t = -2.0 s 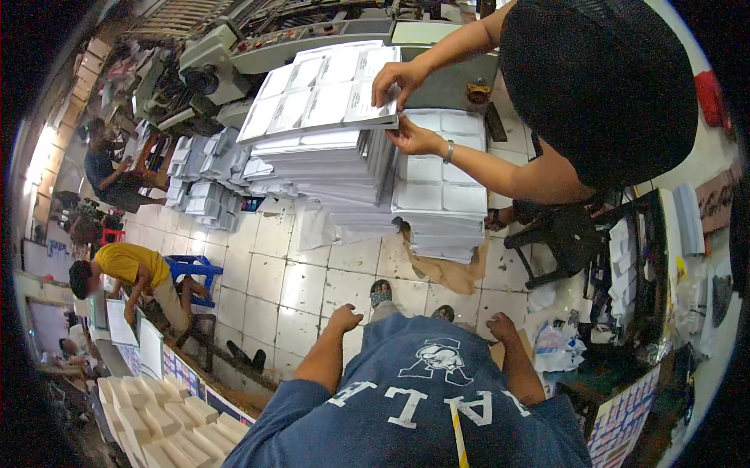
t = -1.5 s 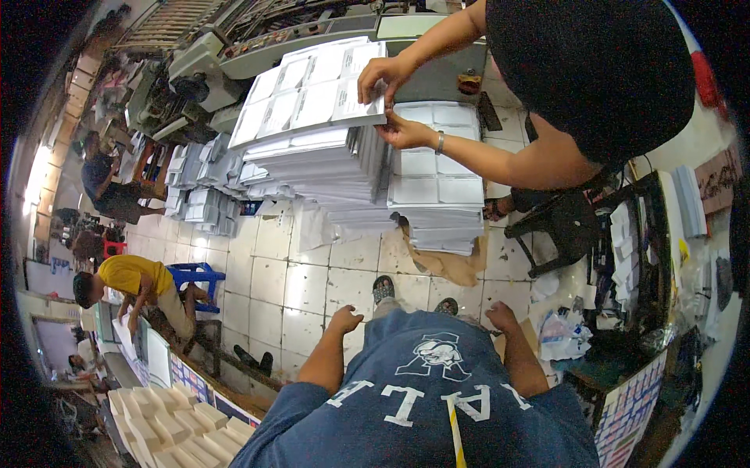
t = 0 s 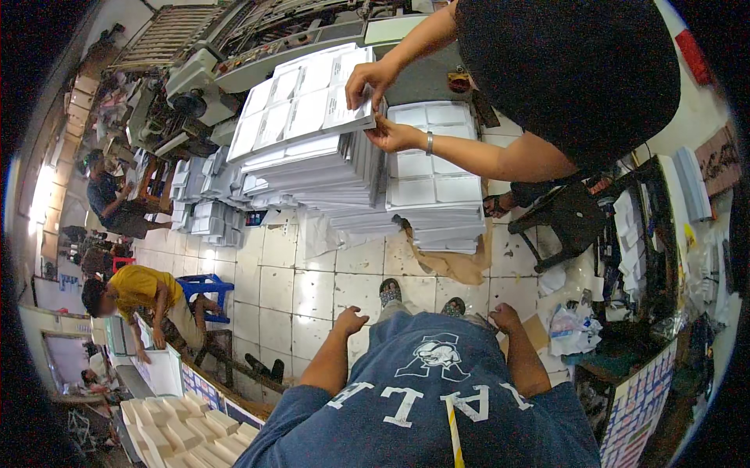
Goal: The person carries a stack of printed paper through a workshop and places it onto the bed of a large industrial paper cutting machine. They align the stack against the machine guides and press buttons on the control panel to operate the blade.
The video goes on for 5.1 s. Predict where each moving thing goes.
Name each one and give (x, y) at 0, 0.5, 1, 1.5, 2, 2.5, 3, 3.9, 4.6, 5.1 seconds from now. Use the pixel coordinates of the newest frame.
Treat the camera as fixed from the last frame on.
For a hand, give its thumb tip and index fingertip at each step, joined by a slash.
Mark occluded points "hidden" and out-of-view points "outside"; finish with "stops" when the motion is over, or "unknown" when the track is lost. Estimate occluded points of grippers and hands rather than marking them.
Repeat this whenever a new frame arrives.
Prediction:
left hand: (368, 318)/(358, 312) (362, 306)/(353, 303) (325, 294)/(325, 294) (217, 194)/(218, 192) (264, 250)/(260, 249) (269, 256)/(263, 256) (275, 261)/(268, 261) (277, 256)/(272, 256) (218, 152)/(232, 158) (253, 122)/(267, 130)
right hand: (489, 314)/(497, 310) (498, 317)/(502, 315) (471, 281)/(486, 274) (310, 180)/(326, 166) (346, 212)/(361, 189) (419, 303)/(436, 296) (425, 310)/(440, 308) (424, 313)/(438, 312) (410, 92)/(415, 101) (345, 82)/(336, 81)

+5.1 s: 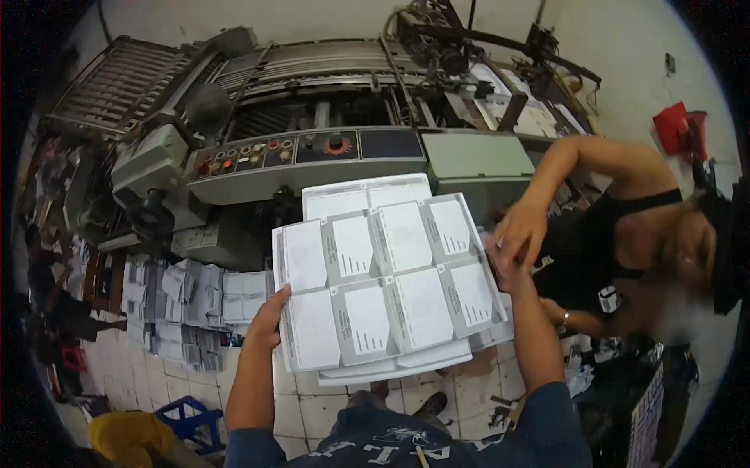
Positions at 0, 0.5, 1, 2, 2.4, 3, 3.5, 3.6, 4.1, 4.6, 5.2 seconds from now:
thin stack of printed sheets: (384, 281) (388, 280) (473, 324) (562, 456) outside hidden hidden hidden hidden hidden hidden
left hand: (287, 286)/(301, 291) (284, 288)/(281, 284) (355, 261)/(347, 223) (617, 405)/(613, 392) outside unknown
right hand: (484, 277)/(462, 268) (475, 257)/(472, 249) (534, 396)/(541, 383) outside unknown

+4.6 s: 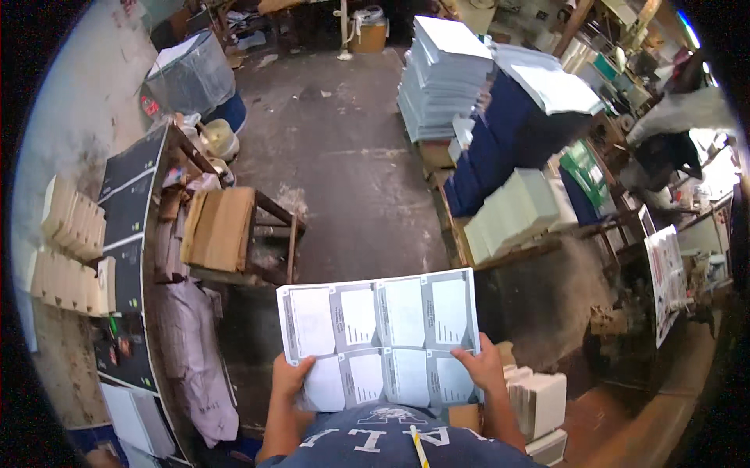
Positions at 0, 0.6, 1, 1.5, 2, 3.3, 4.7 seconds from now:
thin stack of printed sheets: (382, 344) (362, 148) (350, 77) (316, 30) (271, 21) (151, 65) (70, 144)
left hand: (312, 362)/(305, 355) (303, 177)/(295, 181) (311, 95)/(304, 103) (288, 39)/(282, 46) (254, 30)/(251, 37) (146, 72)/(144, 78) (67, 153)/(67, 157)
right hand: (454, 356)/(465, 342) (421, 137)/(429, 137) (392, 65)/(399, 66) (348, 23)/(353, 25) (294, 11)/(297, 12) (160, 53)/(160, 54) (73, 131)/(74, 131)

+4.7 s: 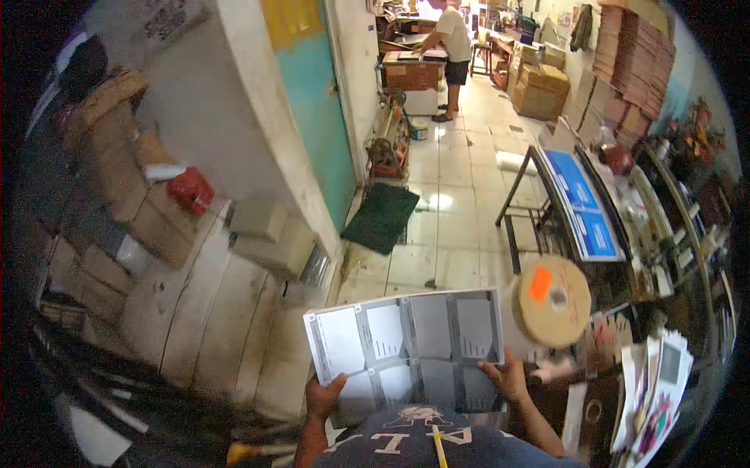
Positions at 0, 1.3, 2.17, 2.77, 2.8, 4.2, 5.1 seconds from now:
thin stack of printed sheets: (410, 358) (488, 102) (506, 71) (491, 52) (489, 51) (458, 25) (458, 23)
left hand: (345, 374)/(334, 367) (465, 91)/(459, 95) (492, 66)/(487, 68) (481, 52)/(477, 53) (480, 51)/(476, 53) (455, 22)/(452, 23) (451, 21)/(449, 22)
right hand: (482, 362)/(488, 351) (514, 113)/(520, 122) (522, 76)/(526, 78) (504, 53)/(505, 55) (502, 51)/(503, 53) (468, 28)/(469, 30) (465, 24)/(467, 25)

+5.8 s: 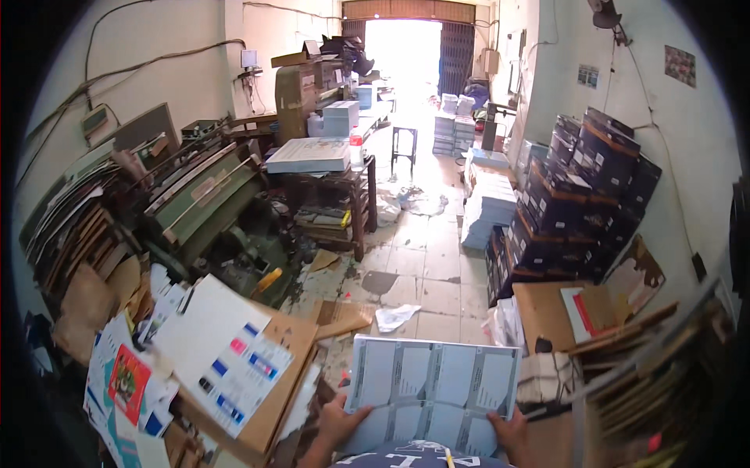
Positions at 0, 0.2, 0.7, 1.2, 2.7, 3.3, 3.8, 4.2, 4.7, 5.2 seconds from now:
thin stack of printed sheets: (429, 398) (443, 318) (454, 204) (439, 155) (371, 106) (357, 117) stops
left hand: (369, 411)/(353, 403) (393, 322)/(380, 319) (423, 206)/(414, 211) (417, 153)/(410, 158) (358, 99)/(352, 102) (341, 111)/(335, 116) (324, 84)/(321, 80) (321, 84)/(317, 81) (324, 77)/(319, 74) (323, 87)/(320, 82)
right hand: (489, 416)/(496, 407) (498, 345)/(510, 342) (490, 210)/(494, 212) (465, 160)/(468, 162) (389, 103)/(388, 107) (376, 114)/(376, 120) (373, 112)/(374, 117) (374, 109)/(371, 115) (374, 110)/(371, 115) (378, 111)/(382, 117)

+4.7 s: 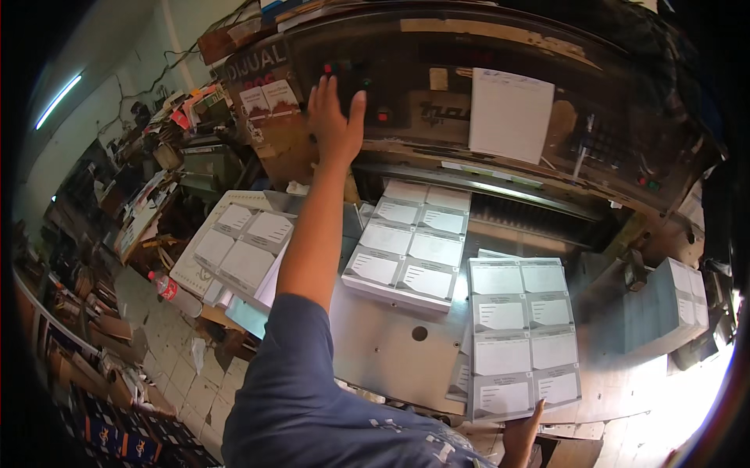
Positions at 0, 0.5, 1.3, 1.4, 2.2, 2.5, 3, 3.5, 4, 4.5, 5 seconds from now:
left hand: (368, 102)/(339, 82) (388, 139)/(365, 114) (356, 279)/(341, 275) (369, 297)/(360, 300) (374, 242)/(358, 234) (394, 140)/(363, 118) (398, 142)/(365, 115) (405, 151)/(379, 119) (382, 145)/(358, 117) (366, 274)/(377, 277) (366, 277)/(377, 273)
right hand: (546, 403)/(531, 390) (554, 415)/(534, 428) (437, 319)/(458, 273) (438, 311)/(458, 268) (454, 248)/(461, 255) (455, 251)/(458, 256) (453, 252)/(459, 257) (452, 255)/(464, 260) (451, 254)/(464, 260) (431, 312)/(463, 272) (457, 271)/(461, 271)

